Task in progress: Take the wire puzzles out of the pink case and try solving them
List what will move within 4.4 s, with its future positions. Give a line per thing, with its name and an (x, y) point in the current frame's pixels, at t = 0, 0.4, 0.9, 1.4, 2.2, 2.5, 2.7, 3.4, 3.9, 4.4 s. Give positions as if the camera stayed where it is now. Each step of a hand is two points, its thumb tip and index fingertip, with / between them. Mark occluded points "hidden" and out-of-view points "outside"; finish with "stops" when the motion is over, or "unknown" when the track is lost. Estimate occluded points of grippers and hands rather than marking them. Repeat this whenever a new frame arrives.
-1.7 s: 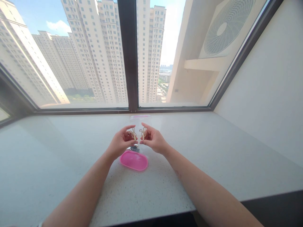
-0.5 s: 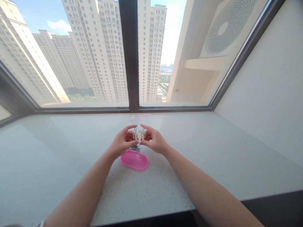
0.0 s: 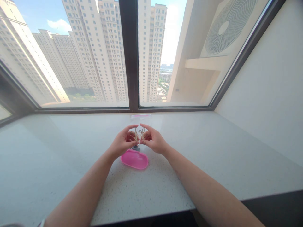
right hand: (141, 143)/(140, 125) (141, 144)/(140, 126) (142, 144)/(140, 125) (140, 145)/(140, 124) (140, 145)/(141, 125) (140, 145)/(141, 125) (141, 144)/(141, 126) (141, 141)/(141, 124) (140, 141)/(139, 133) (141, 140)/(142, 137)

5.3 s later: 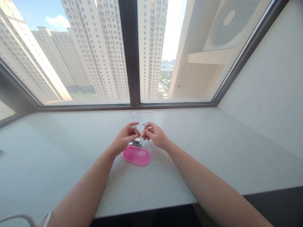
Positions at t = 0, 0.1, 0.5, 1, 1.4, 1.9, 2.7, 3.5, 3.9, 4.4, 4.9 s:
left hand: (139, 136)/(140, 124) (139, 135)/(140, 125) (139, 134)/(140, 125) (139, 135)/(139, 123) (140, 135)/(140, 124) (141, 138)/(142, 125) (140, 134)/(140, 130) (141, 135)/(140, 129) (141, 134)/(139, 128) (141, 135)/(138, 131) (141, 136)/(138, 132)

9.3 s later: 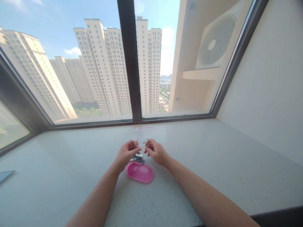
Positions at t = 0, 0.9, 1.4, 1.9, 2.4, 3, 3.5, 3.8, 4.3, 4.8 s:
right hand: (146, 149)/(146, 147) (144, 153)/(146, 151) (145, 152)/(142, 148) (147, 156)/(141, 149) (145, 148)/(140, 150) (145, 147)/(142, 150) (145, 150)/(145, 149) stops

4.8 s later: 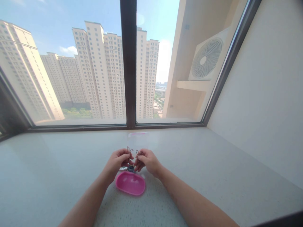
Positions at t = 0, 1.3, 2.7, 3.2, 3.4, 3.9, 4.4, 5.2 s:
left hand: (131, 155)/(131, 156) (132, 156)/(133, 156) (135, 160)/(134, 158) (135, 160)/(134, 158) (135, 160)/(134, 158) (135, 160)/(134, 158) (135, 159)/(134, 158) (135, 158)/(133, 155)

